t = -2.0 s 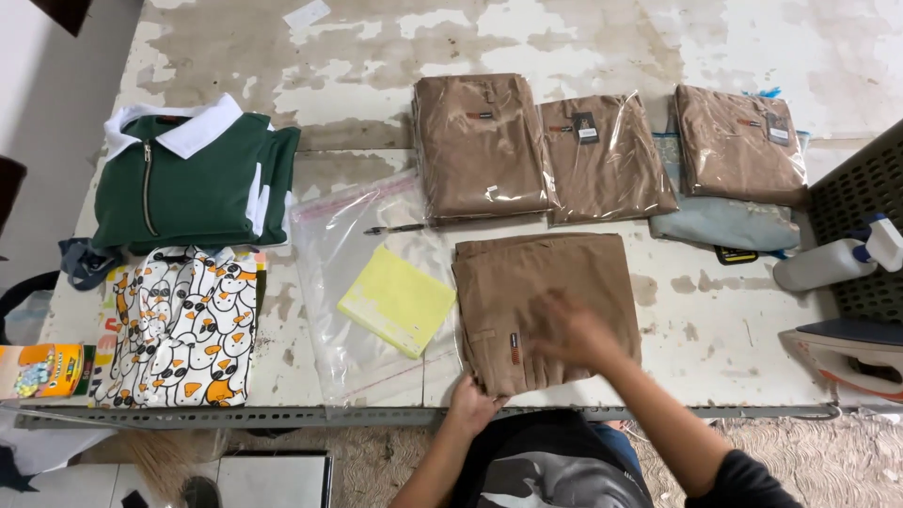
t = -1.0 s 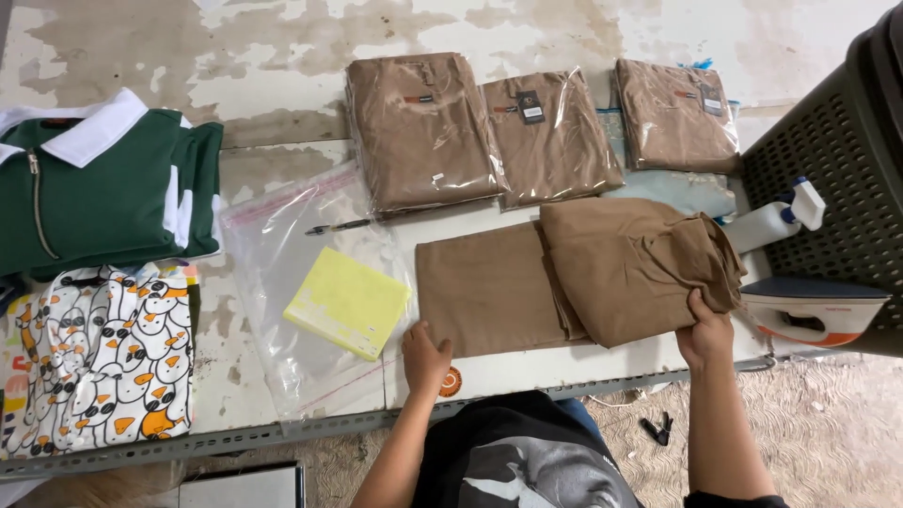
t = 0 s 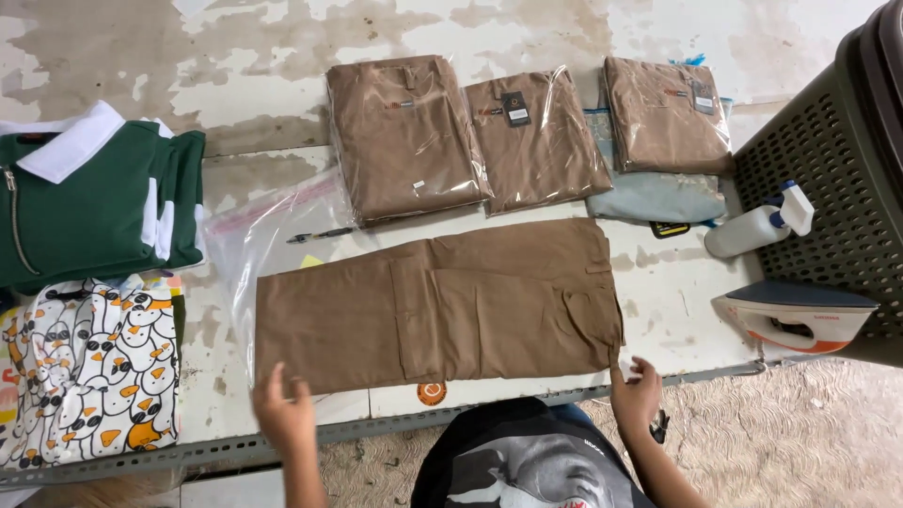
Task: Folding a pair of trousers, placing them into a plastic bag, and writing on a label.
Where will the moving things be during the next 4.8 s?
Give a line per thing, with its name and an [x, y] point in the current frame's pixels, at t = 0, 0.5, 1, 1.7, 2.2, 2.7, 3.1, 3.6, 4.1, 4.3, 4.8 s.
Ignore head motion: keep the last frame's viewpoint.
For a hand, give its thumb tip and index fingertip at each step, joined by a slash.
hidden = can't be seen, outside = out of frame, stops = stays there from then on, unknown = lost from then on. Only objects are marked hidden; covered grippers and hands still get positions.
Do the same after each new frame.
left hand: [297, 381]/[283, 365] [501, 363]/[501, 333] [531, 370]/[541, 365] [546, 345]/[539, 315] [542, 385]/[566, 381] [513, 372]/[532, 346] [489, 369]/[499, 350] [558, 335]/[534, 311] [505, 329]/[500, 319] [497, 336]/[491, 324] [498, 336]/[490, 321]
right hand: [613, 360]/[629, 358] [575, 353]/[577, 343] [596, 405]/[589, 400] [617, 311]/[616, 298] [602, 418]/[592, 410] [608, 347]/[606, 328] [584, 341]/[583, 326] [570, 344]/[574, 336] [599, 345]/[604, 356] [591, 342]/[608, 343] [571, 384]/[559, 384]

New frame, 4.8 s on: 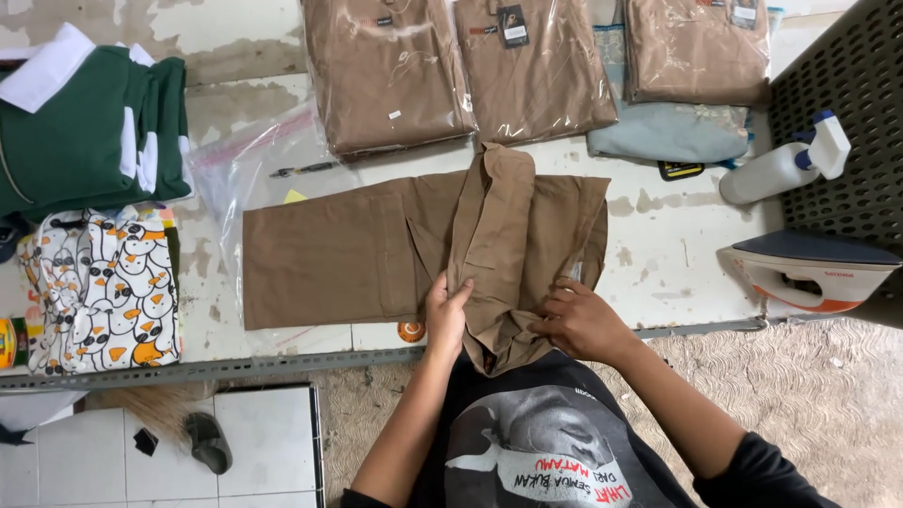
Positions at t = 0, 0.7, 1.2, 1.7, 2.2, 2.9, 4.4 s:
left hand: [472, 279]/[466, 264] [478, 279]/[471, 270] [454, 281]/[454, 274] [483, 296]/[468, 268] [510, 343]/[513, 326] [503, 330]/[507, 328] [494, 331]/[464, 305]
right hand: [543, 331]/[531, 330] [517, 333]/[519, 338] [505, 346]/[509, 346] [551, 313]/[544, 316] [556, 307]/[546, 312] [547, 319]/[540, 346] [562, 346]/[589, 335]

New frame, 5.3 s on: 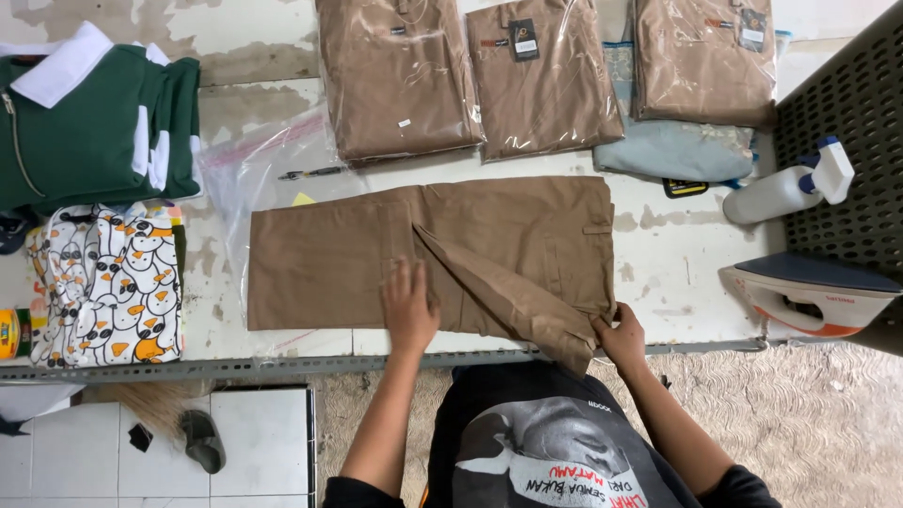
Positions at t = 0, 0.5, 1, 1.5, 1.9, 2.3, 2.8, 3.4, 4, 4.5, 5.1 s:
brown trousers: [444, 262] [438, 264] [411, 261] [435, 253] [436, 257] [433, 264] [428, 280] [432, 286] [435, 267] stops
left hand: [438, 304]/[426, 266] [383, 298]/[362, 281] [230, 335]/[218, 310] [302, 309]/[291, 287] [393, 293]/[390, 267] [398, 231]/[401, 191] [389, 270]/[396, 261] [387, 275]/[393, 274] [389, 277]/[394, 275] [382, 263]/[387, 263] [387, 252]/[394, 245]
right hand: [594, 318]/[611, 304] [555, 346]/[548, 315] [597, 253]/[596, 236] [513, 254]/[521, 222] [530, 211]/[528, 171] [521, 244]/[518, 240] [523, 291]/[523, 295] [518, 300]/[520, 286] [499, 319]/[502, 274] [529, 240]/[523, 239] [521, 261]/[512, 248]

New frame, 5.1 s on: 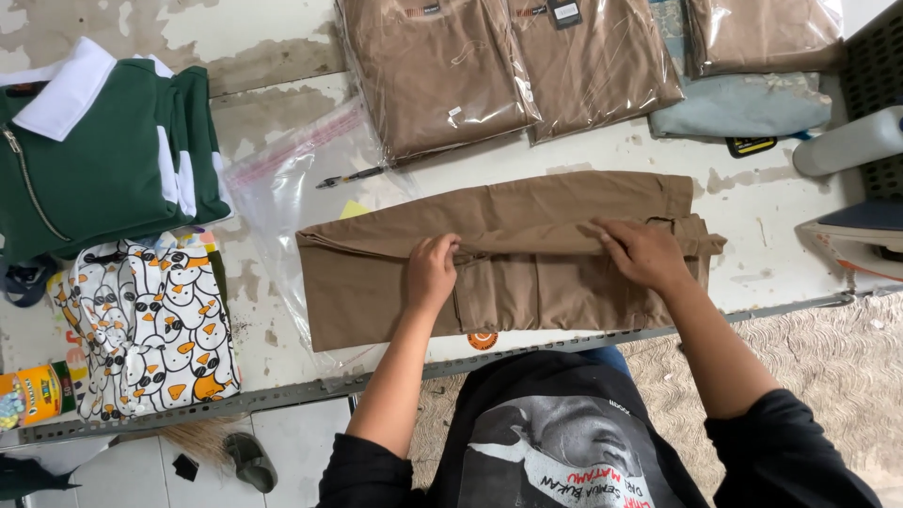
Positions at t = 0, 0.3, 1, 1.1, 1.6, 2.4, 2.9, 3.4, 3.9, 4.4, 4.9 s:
left hand: [449, 248]/[456, 240] [449, 223]/[459, 212] [448, 187]/[446, 184] [446, 191]/[438, 183] [434, 250]/[430, 251] [417, 284]/[408, 259] [343, 305]/[306, 305] [357, 300]/[325, 283] [505, 305]/[478, 270] [637, 329]/[639, 281] [720, 256]/[719, 226]
right hand: [606, 240]/[591, 227] [589, 205]/[591, 202] [580, 173]/[581, 167] [581, 181]/[582, 170] [597, 252]/[596, 248] [627, 244]/[623, 235] [662, 271]/[721, 265] [665, 263]/[720, 228] [659, 236]/[684, 203] [750, 250]/[748, 241] [683, 311]/[701, 295]

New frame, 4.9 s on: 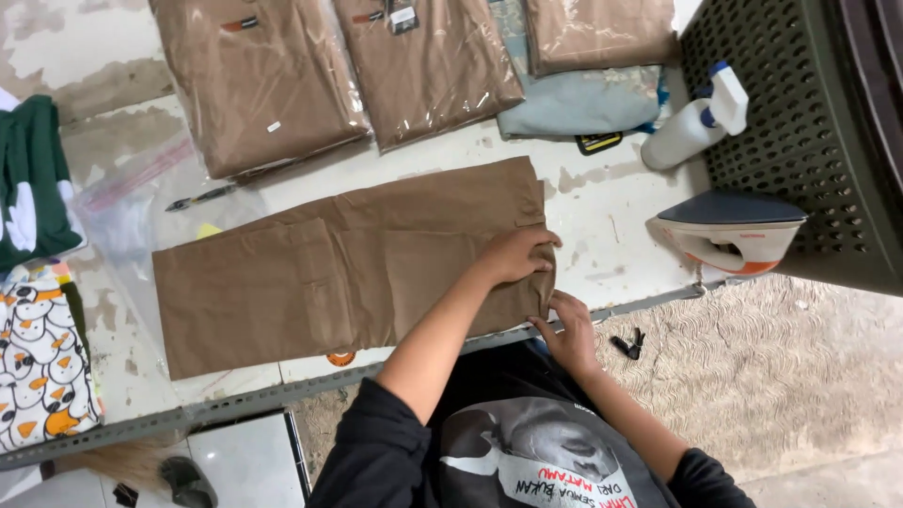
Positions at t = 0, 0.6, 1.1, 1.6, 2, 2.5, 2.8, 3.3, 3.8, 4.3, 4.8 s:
brown trousers: [361, 271] [367, 271] [365, 271] [382, 264] [381, 268] [383, 268] [383, 268] [384, 270] [367, 272] [484, 242] [479, 245]
left hand: [553, 265]/[557, 234] [532, 238]/[527, 237] [493, 246]/[473, 236] [462, 255]/[445, 223] [427, 253]/[405, 226] [413, 251]/[388, 225] [325, 326]/[286, 331] [241, 343]/[232, 372] [186, 339]/[192, 336] [540, 309]/[544, 260] [433, 292]/[383, 266]
right hand: [533, 319]/[547, 303] [542, 299]/[551, 289] [537, 288]/[550, 296] [537, 264]/[557, 235] [513, 259]/[530, 217] [514, 253]/[529, 211] [512, 255]/[532, 214] [508, 262]/[517, 221] [507, 263]/[516, 223] [531, 267]/[533, 241] [596, 225]/[564, 217]

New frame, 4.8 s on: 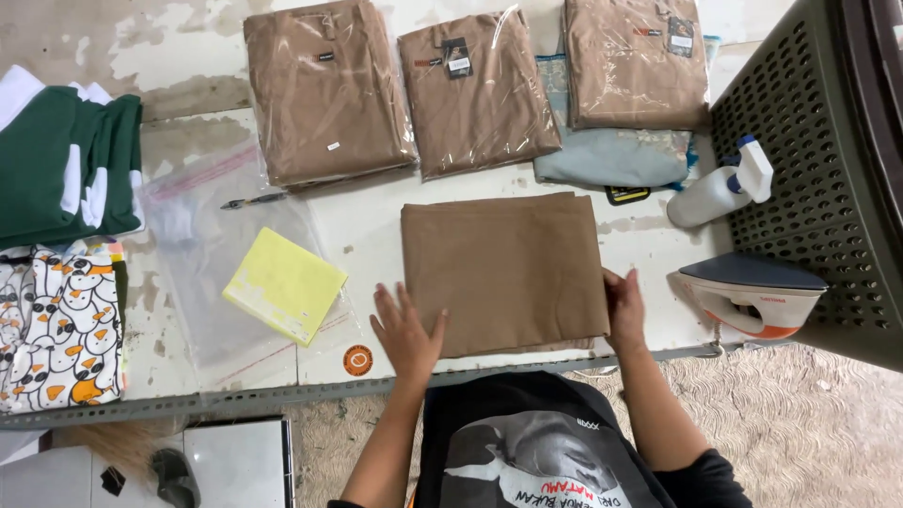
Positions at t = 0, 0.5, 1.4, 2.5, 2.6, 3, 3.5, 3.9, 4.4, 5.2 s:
brown trousers: [504, 275] [494, 278] [492, 279] [472, 289] [471, 289] [477, 283] [473, 288] [477, 285] [503, 268] [504, 270]
yellow label pad: [285, 285] [285, 285] [285, 285] [285, 285] [285, 285] [285, 285] [285, 285] [285, 285] [285, 285] [337, 308]
left hand: [455, 314]/[410, 283] [404, 301]/[397, 301] [424, 314]/[389, 312] [346, 270]/[320, 248] [407, 305]/[391, 277] [453, 356]/[449, 322] [437, 357]/[448, 335] [439, 368]/[447, 340] [439, 361]/[443, 330] [297, 346]/[295, 342]
right hand: [618, 270]/[588, 260] [569, 281]/[579, 255] [522, 369]/[520, 313] [543, 241]/[551, 198] [523, 278]/[540, 241] [535, 353]/[533, 306] [542, 357]/[526, 329] [549, 365]/[530, 341] [568, 310]/[571, 292] [445, 333]/[462, 318]

